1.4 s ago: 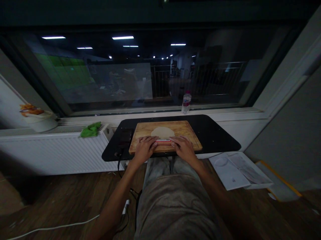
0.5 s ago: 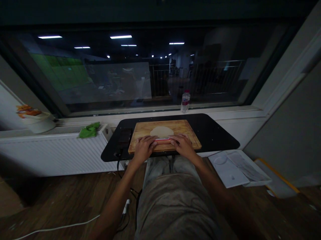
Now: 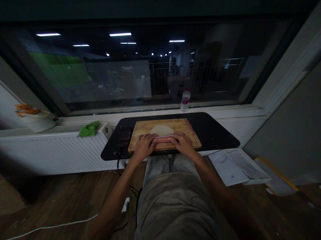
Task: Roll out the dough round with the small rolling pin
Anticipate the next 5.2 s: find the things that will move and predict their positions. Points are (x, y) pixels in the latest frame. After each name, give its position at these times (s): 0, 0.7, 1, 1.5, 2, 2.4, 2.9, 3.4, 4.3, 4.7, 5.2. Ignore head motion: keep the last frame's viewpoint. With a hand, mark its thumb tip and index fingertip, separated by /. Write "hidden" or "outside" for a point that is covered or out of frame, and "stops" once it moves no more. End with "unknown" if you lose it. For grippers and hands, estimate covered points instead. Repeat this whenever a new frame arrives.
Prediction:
small wooden rolling pin with red label: (162, 139) (162, 134) (160, 129) (162, 120) (167, 117) (167, 117) (167, 117) (166, 118) (165, 120) (164, 121) (163, 129)
left hand: (156, 139)/(158, 136) (155, 128)/(155, 129) (153, 122)/(152, 123) (153, 121)/(154, 119) (166, 139)/(166, 129) (165, 139)/(166, 129) (166, 134)/(164, 127) (167, 134)/(166, 127) (168, 137)/(165, 128) (167, 137)/(167, 129) (151, 123)/(152, 123)
right hand: (171, 138)/(166, 136) (169, 135)/(166, 131) (170, 126)/(167, 125) (173, 123)/(171, 120) (176, 121)/(175, 118) (176, 122)/(175, 119) (176, 122)/(175, 119) (175, 122)/(175, 119) (175, 123)/(173, 120) (175, 124)/(172, 120) (172, 125)/(171, 125)

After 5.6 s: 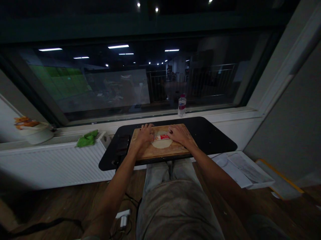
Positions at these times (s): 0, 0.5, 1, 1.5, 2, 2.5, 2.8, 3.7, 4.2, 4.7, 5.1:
small wooden rolling pin with red label: (161, 137) (161, 139) (161, 142) (162, 145) (162, 146) (161, 143) (161, 143) (161, 142) (161, 142) (161, 144) (162, 148)
left hand: (150, 135)/(153, 127) (153, 136)/(155, 132) (153, 138)/(155, 134) (152, 142)/(154, 138) (153, 144)/(154, 139) (161, 147)/(156, 137) (161, 148)/(156, 137) (162, 147)/(156, 140) (156, 141)/(157, 138) (156, 144)/(158, 140) (156, 148)/(158, 142)
right hand: (169, 132)/(169, 134) (168, 134)/(166, 129) (169, 136)/(169, 135) (170, 140)/(170, 136) (170, 142)/(169, 136) (166, 142)/(165, 134) (165, 143)/(164, 134) (165, 146)/(164, 135) (166, 141)/(164, 136) (169, 145)/(165, 138) (170, 149)/(166, 141)

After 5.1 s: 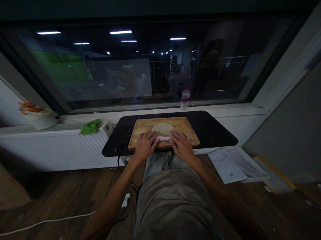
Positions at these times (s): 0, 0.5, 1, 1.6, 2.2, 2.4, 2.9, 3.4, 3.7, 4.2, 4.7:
small wooden rolling pin with red label: (164, 139) (163, 136) (162, 131) (162, 136) (170, 119) (171, 118) (169, 121) (169, 121) (170, 119) (166, 125) (164, 129)
left hand: (157, 139)/(160, 133) (156, 132)/(158, 127) (154, 126)/(157, 122) (153, 130)/(157, 126) (154, 122)/(152, 116) (165, 133)/(164, 123) (172, 129)/(162, 129) (175, 140)/(173, 131) (174, 136)/(170, 128) (157, 120)/(154, 123) (153, 126)/(156, 122)
right hand: (171, 140)/(167, 132) (169, 131)/(167, 127) (168, 126)/(167, 123) (168, 137)/(167, 129) (173, 127)/(175, 120) (178, 124)/(177, 119) (174, 127)/(175, 121) (176, 125)/(176, 121) (177, 124)/(177, 120) (172, 127)/(170, 123) (170, 123)/(168, 119)

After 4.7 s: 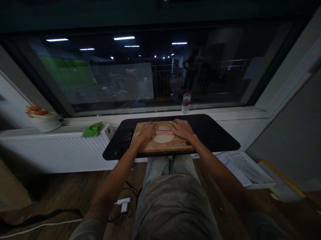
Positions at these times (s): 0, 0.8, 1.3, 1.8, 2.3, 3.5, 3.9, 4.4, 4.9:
small wooden rolling pin with red label: (165, 133) (165, 137) (165, 140) (163, 136) (162, 133) (168, 124) stops
left hand: (153, 129)/(157, 126) (154, 135)/(156, 133) (154, 139)/(156, 135) (153, 134)/(154, 130) (150, 124)/(150, 123) (166, 137)/(163, 128) (167, 144)/(167, 132) (167, 146)/(168, 133) (166, 138)/(161, 128)
right hand: (171, 127)/(169, 122) (173, 136)/(172, 130) (174, 141)/(172, 132) (172, 132)/(169, 127) (171, 135)/(168, 130) (175, 128)/(174, 124) stops

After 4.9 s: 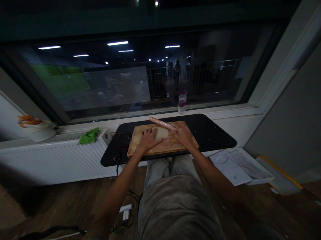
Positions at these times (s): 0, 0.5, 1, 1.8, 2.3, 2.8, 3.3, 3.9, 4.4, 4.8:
small wooden rolling pin with red label: (166, 125) (166, 125) (163, 129) (162, 134) (162, 137) (162, 139) (162, 142) (162, 135) (163, 137) (162, 140)
left hand: (165, 140)/(159, 130) (158, 132)/(154, 128) (158, 133)/(158, 133) (156, 131)/(156, 125) (151, 135)/(153, 133) (150, 136)/(152, 137) (150, 136)/(152, 135) (152, 131)/(153, 130) (152, 135)/(152, 136) (151, 136)/(152, 136)
right hand: (173, 129)/(171, 124) (173, 130)/(171, 125) (172, 132)/(168, 128) (169, 129)/(168, 123) (171, 133)/(169, 128) (170, 138)/(172, 132) (169, 144)/(171, 134) (168, 128)/(168, 122) (170, 131)/(168, 125) (172, 135)/(173, 130)

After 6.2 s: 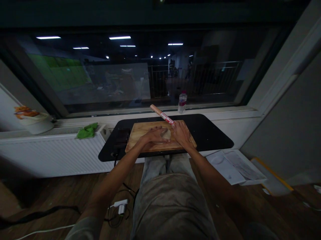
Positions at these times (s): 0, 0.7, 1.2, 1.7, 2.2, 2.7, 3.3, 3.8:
small wooden rolling pin with red label: (165, 118) (165, 119) (162, 122) (160, 127) (160, 132) (160, 133) (160, 135) (160, 138)
left hand: (168, 141)/(166, 130) (167, 131)/(160, 128) (157, 130)/(155, 129) (147, 124)/(148, 123) (151, 130)/(154, 127) (150, 132)/(151, 129) (149, 134)/(150, 135) (148, 135)/(149, 137)
right hand: (174, 125)/(173, 123) (173, 126)/(172, 123) (171, 127)/(170, 125) (168, 130)/(166, 127) (167, 128)/(166, 129) (167, 125)/(167, 120) (169, 130)/(170, 129) (170, 136)/(172, 130)

